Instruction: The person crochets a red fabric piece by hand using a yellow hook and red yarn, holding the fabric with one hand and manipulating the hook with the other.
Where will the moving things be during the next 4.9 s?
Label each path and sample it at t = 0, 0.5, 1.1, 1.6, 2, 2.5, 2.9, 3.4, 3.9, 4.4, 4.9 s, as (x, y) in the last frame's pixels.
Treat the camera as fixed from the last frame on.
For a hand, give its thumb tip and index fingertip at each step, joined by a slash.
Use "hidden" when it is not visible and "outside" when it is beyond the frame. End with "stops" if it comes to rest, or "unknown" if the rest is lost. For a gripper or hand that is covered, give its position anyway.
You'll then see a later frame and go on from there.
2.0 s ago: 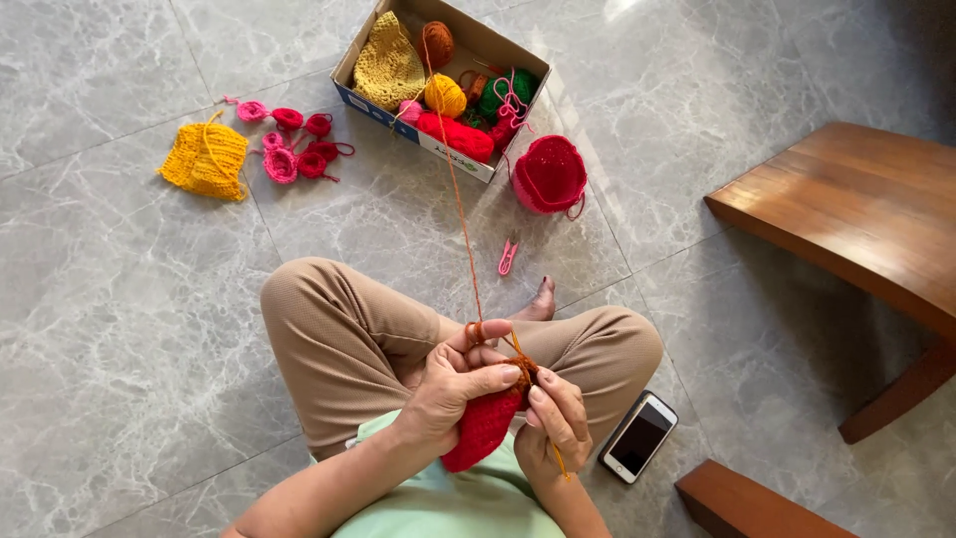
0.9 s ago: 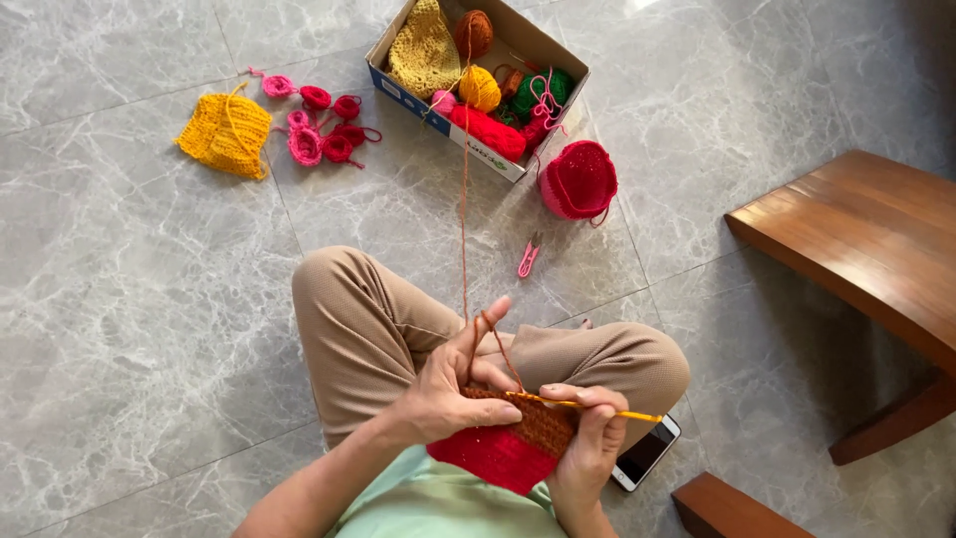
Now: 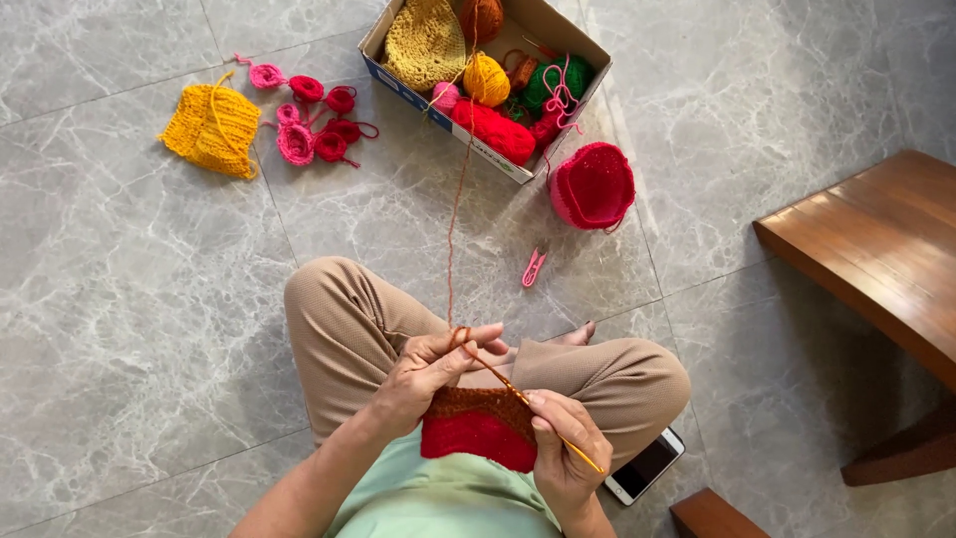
yellow crochet hook: (538, 412) (530, 404) (560, 411) (586, 407) (548, 421) (590, 440) (594, 434) (567, 408) (575, 431) (557, 397) (583, 413)
red and brown crochet piece: (481, 426) (493, 414) (501, 424) (507, 424) (489, 427) (482, 447) (483, 452) (518, 431) (515, 428) (500, 444) (506, 439)
left hand: (470, 354)/(496, 332) (491, 395)/(478, 296) (507, 404)/(491, 305) (509, 407)/(518, 319) (522, 424)/(516, 328) (482, 435)/(530, 361) (487, 433)/(528, 364) (524, 420)/(533, 340) (509, 431)/(524, 357) (499, 433)/(520, 369) (494, 420)/(516, 375)
right hand: (534, 414)/(534, 402) (528, 409)/(530, 396) (564, 423)/(555, 406) (615, 416)/(588, 403) (543, 439)/(542, 417) (610, 453)/(588, 434) (622, 443)/(597, 430) (583, 414)/(561, 399) (567, 430)/(568, 413) (586, 394)/(562, 391) (605, 417)/(585, 407)

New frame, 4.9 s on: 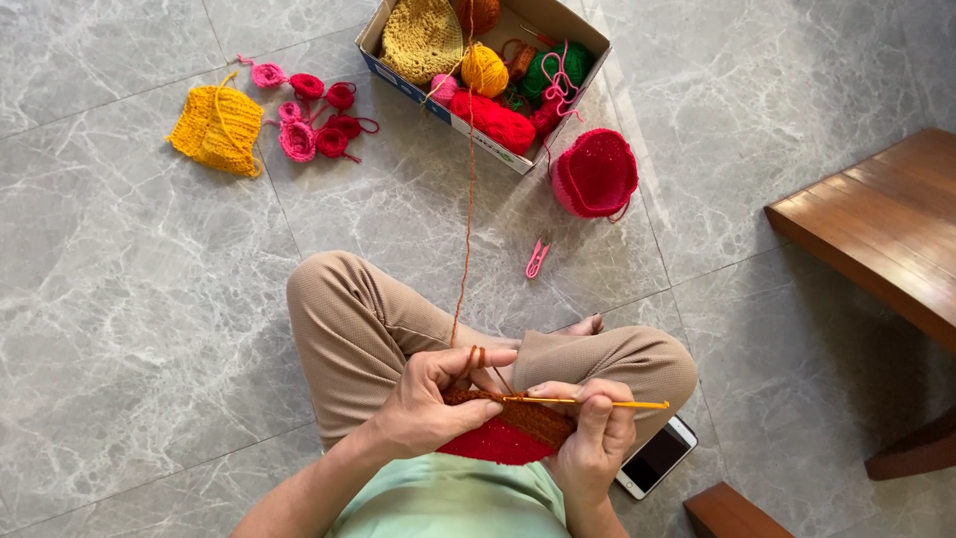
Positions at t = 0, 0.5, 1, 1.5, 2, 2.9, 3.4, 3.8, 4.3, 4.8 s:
yellow crochet hook: (583, 402) (539, 420) (601, 422) (568, 410) (589, 441) (590, 424) (589, 408) (591, 431) (570, 404) (589, 403)
red and brown crochet piece: (505, 429) (494, 423) (512, 441) (520, 433) (487, 434) (487, 462) (514, 452) (492, 477) (526, 429) (526, 433)
left hand: (493, 410)/(514, 365) (513, 407)/(514, 333) (497, 406)/(483, 397) (532, 412)/(514, 313) (500, 421)/(514, 312) (491, 432)/(540, 359) (517, 434)/(520, 314) (489, 446)/(542, 342) (538, 429)/(533, 328) (528, 430)/(527, 325)
right hand: (605, 405)/(585, 395) (528, 428)/(533, 413) (629, 428)/(604, 417) (562, 411)/(559, 398) (600, 463)/(592, 433) (625, 432)/(599, 418) (621, 413)/(596, 410) (626, 442)/(598, 429) (600, 412)/(569, 401) (620, 409)/(596, 400)

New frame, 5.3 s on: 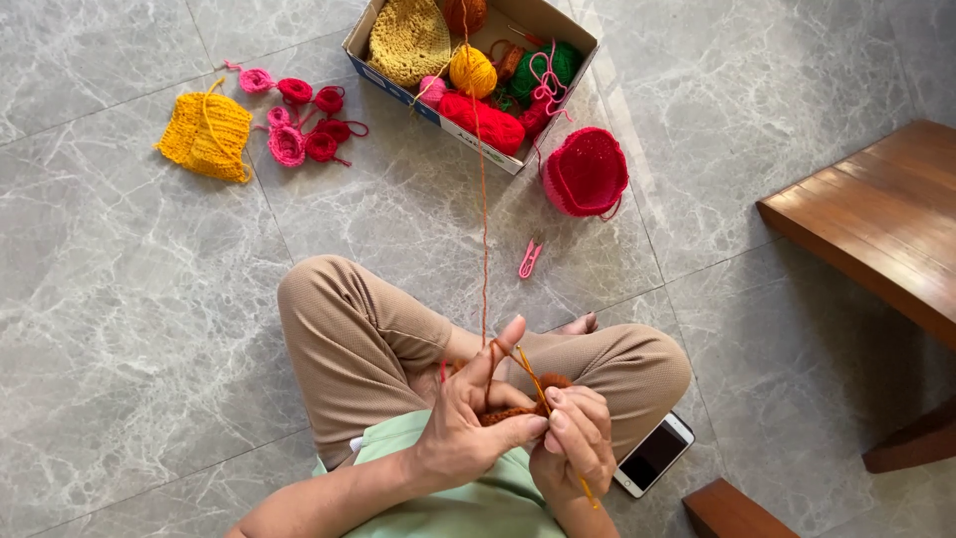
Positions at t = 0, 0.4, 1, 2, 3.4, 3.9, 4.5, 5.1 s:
yellow crochet hook: (556, 424) (591, 424) (610, 438) (569, 402) (606, 414) (556, 429) (567, 418) (603, 431)
red and brown crochet piece: (521, 409) (520, 435) (515, 453) (524, 427) (508, 434) (491, 432) (514, 422) (501, 413)
left hand: (534, 429)/(519, 327) (511, 415)/(517, 324) (506, 421)/(523, 342) (539, 431)/(547, 340) (505, 417)/(514, 338) (508, 414)/(514, 328) (516, 417)/(521, 337) (501, 405)/(516, 354)
right hand: (551, 435)/(553, 423) (612, 446)/(592, 420) (636, 456)/(608, 434) (593, 412)/(569, 399) (634, 420)/(609, 407) (554, 443)/(552, 426) (571, 430)/(563, 410) (612, 444)/(601, 424)

